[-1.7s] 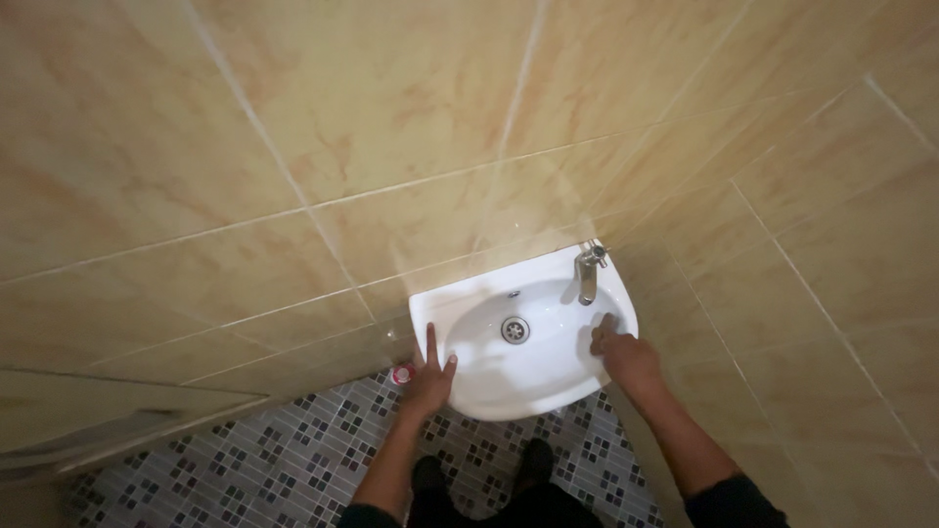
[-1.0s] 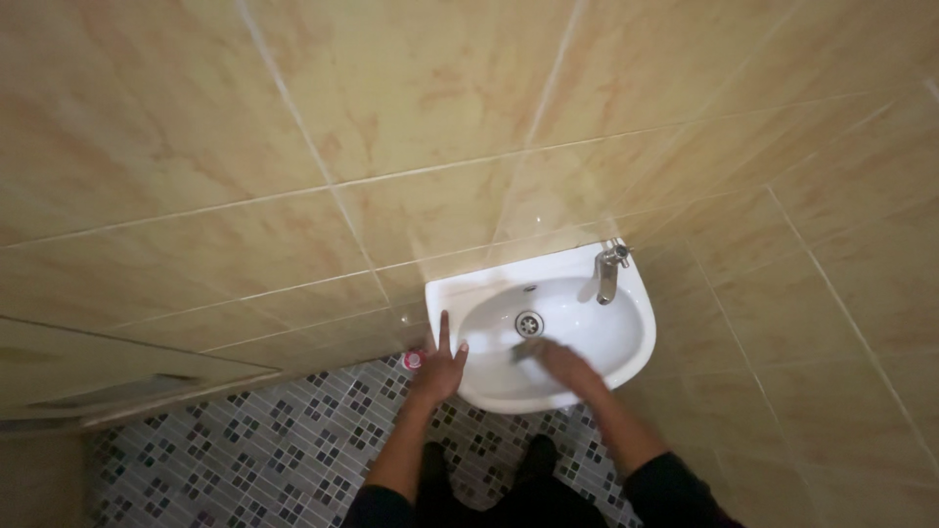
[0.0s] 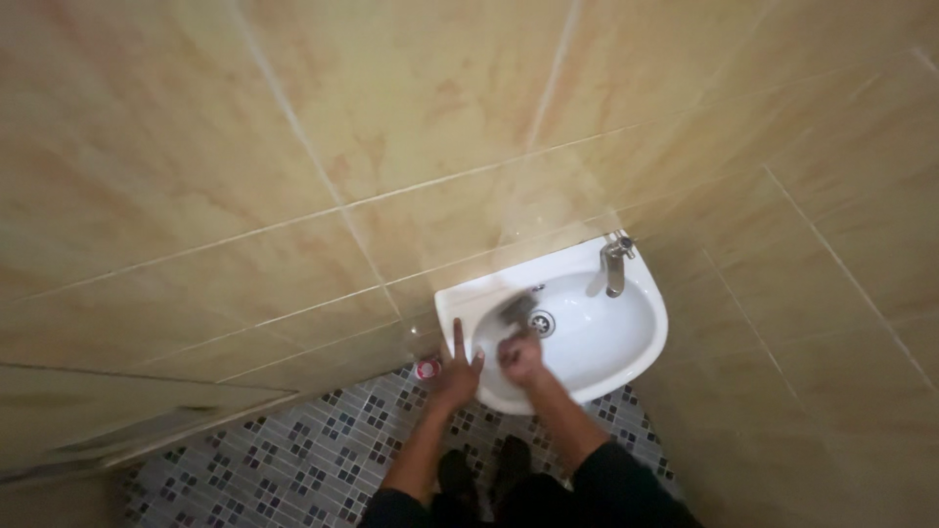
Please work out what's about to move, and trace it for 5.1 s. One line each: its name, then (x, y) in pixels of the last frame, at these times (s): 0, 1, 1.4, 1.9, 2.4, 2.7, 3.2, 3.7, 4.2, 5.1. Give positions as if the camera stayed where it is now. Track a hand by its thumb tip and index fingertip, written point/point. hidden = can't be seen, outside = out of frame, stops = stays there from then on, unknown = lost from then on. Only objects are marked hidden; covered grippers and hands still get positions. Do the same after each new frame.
grey scrub brush with yellow button: (519, 315) (581, 302) (485, 352) (545, 309) (593, 303) (521, 317) (512, 319) (583, 320) (584, 308) (624, 340)
left hand: (482, 353)/(453, 320) (474, 357)/(445, 316) (454, 347)/(465, 308) (448, 351)/(464, 313) (449, 347)/(464, 310) (451, 344)/(468, 306) stops
right hand: (515, 324)/(513, 330) (577, 301)/(573, 306) (496, 368)/(489, 363) (546, 322)/(538, 314) (595, 298)/(579, 290) (529, 326)/(520, 334) (518, 316)/(505, 323) (572, 327)/(580, 336) (583, 333)/(586, 331) (608, 365)/(617, 350)

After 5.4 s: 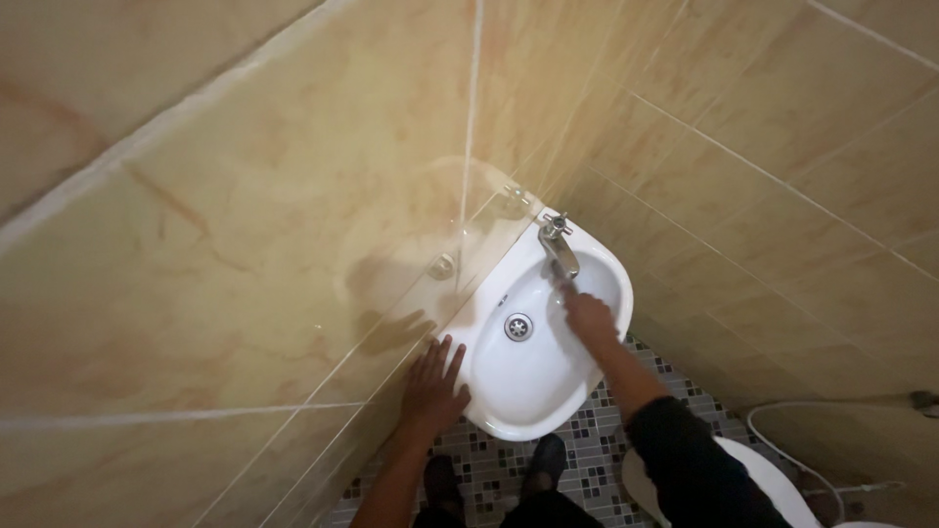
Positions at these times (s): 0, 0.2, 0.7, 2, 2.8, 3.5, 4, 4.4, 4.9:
grey scrub brush with yellow button: (563, 283) (520, 328) (530, 345) (539, 276) (523, 270) (514, 281) (468, 317) (472, 335) (490, 322)
left hand: (467, 389)/(460, 345) (467, 388)/(459, 345) (468, 387)/(462, 344) (466, 391)/(460, 348) (462, 391)/(456, 346) (461, 388)/(454, 343) (465, 367)/(445, 332) (459, 338)/(456, 331) (494, 397)/(446, 399)
right hand: (573, 310)/(571, 298) (532, 338)/(529, 338) (544, 341)/(554, 351) (546, 282)/(525, 298) (524, 284)/(527, 292) (523, 293)/(529, 299) (475, 331)/(483, 338) (476, 346)/(485, 352) (512, 342)/(500, 313)

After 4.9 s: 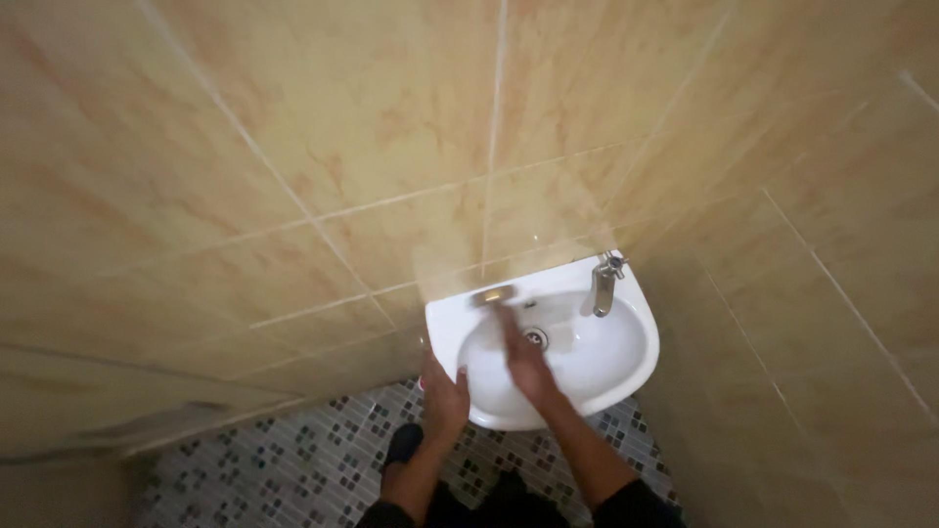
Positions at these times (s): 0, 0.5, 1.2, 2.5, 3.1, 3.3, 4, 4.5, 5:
grey scrub brush with yellow button: (497, 304) (522, 299) (444, 343) (476, 378) (466, 325) (470, 326) (525, 388) (557, 404) (589, 401)
left hand: (464, 366)/(425, 341) (468, 373)/(432, 353) (471, 372)/(436, 349) (486, 403)/(470, 394) (490, 400)/(461, 384) (490, 401)/(451, 382) (495, 387)/(484, 363) (524, 424)/(501, 398) (515, 420)/(494, 400)
right hand: (504, 330)/(512, 303) (541, 326)/(543, 300) (464, 373)/(461, 347) (500, 366)/(480, 362) (491, 329)/(467, 322) (501, 329)/(485, 317) (560, 398)/(538, 381) (582, 435)/(575, 416) (610, 444)/(606, 435)

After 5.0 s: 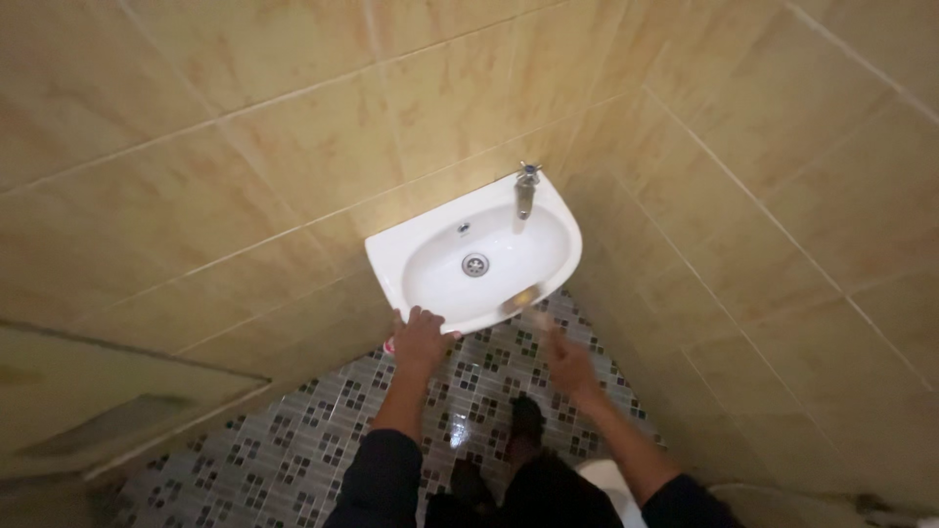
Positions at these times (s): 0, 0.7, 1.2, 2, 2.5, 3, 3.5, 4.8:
grey scrub brush with yellow button: (527, 307) (557, 307) (566, 288) (560, 214) (574, 175) (569, 185) (539, 284) (514, 254)
left hand: (460, 333)/(440, 322) (462, 330)/(444, 317) (463, 331)/(447, 319) (467, 332)/(451, 316) (471, 329)/(457, 314) (471, 330)/(456, 314) (434, 301)/(415, 261) (425, 314)/(410, 255)
right hand: (548, 338)/(546, 336) (574, 341)/(576, 336) (586, 321)/(586, 322) (578, 228)/(566, 219) (601, 177)/(596, 181) (585, 210)/(583, 216) (555, 304)/(559, 285) (512, 274)/(518, 251)

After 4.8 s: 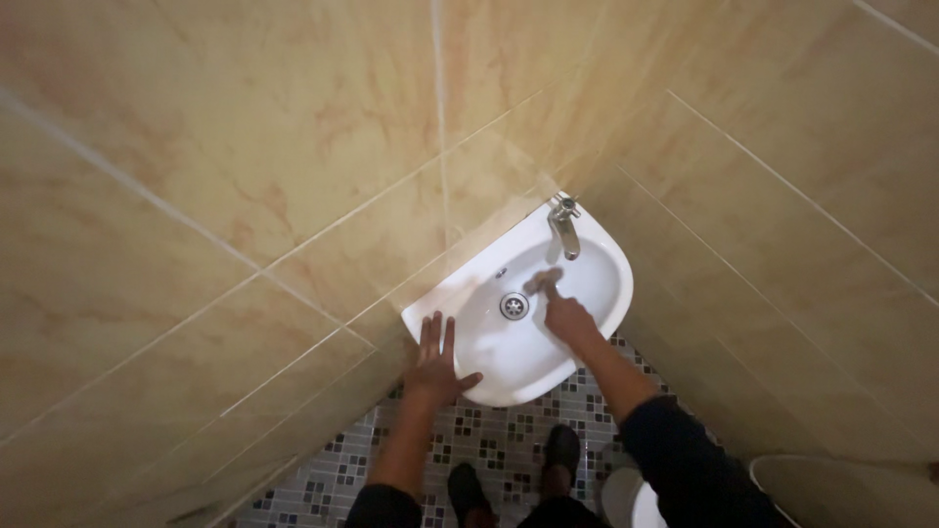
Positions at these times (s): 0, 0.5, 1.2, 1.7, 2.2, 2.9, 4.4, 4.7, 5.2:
grey scrub brush with yellow button: (547, 286) (553, 280) (554, 275) (553, 279) (564, 278) (515, 281) stops
right hand: (552, 308)/(550, 281) (569, 306)/(549, 282) (567, 309)/(550, 283) (577, 302)/(552, 288) (576, 294)/(568, 269) (515, 298)/(502, 303) (521, 300)/(509, 299) (519, 302)/(510, 303) (515, 297)/(508, 294)

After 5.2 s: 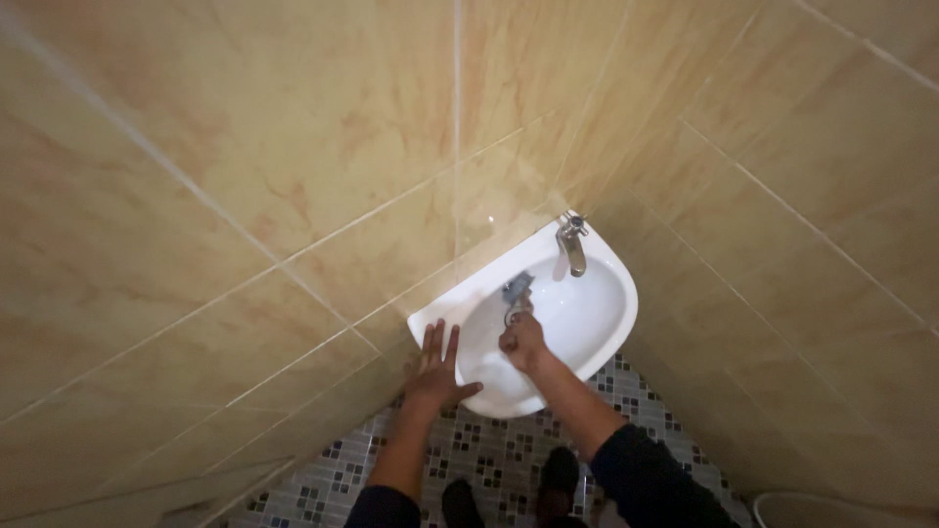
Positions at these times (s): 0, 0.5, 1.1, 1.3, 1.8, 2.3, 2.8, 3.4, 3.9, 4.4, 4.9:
grey scrub brush with yellow button: (519, 295) (521, 282) (423, 339) (455, 345) (420, 336) (517, 353) (535, 325) stops
left hand: (482, 391)/(455, 324) (485, 359)/(480, 355) (445, 350)/(439, 358) (474, 364)/(462, 372) (439, 346)/(436, 360) (530, 366)/(515, 374) (550, 342)/(545, 350) (546, 352)/(539, 345) (556, 349)/(546, 346) (559, 352)/(549, 355) (556, 350)/(549, 355)
right hand: (518, 309)/(512, 306) (529, 303)/(523, 311) (537, 352)/(523, 336) (585, 322)/(570, 306) (596, 315)/(589, 314) (597, 317)/(588, 314) (601, 316)/(590, 314) (584, 225)/(578, 208) (590, 223)/(579, 211) (610, 216)/(607, 203) (558, 267)/(568, 276)

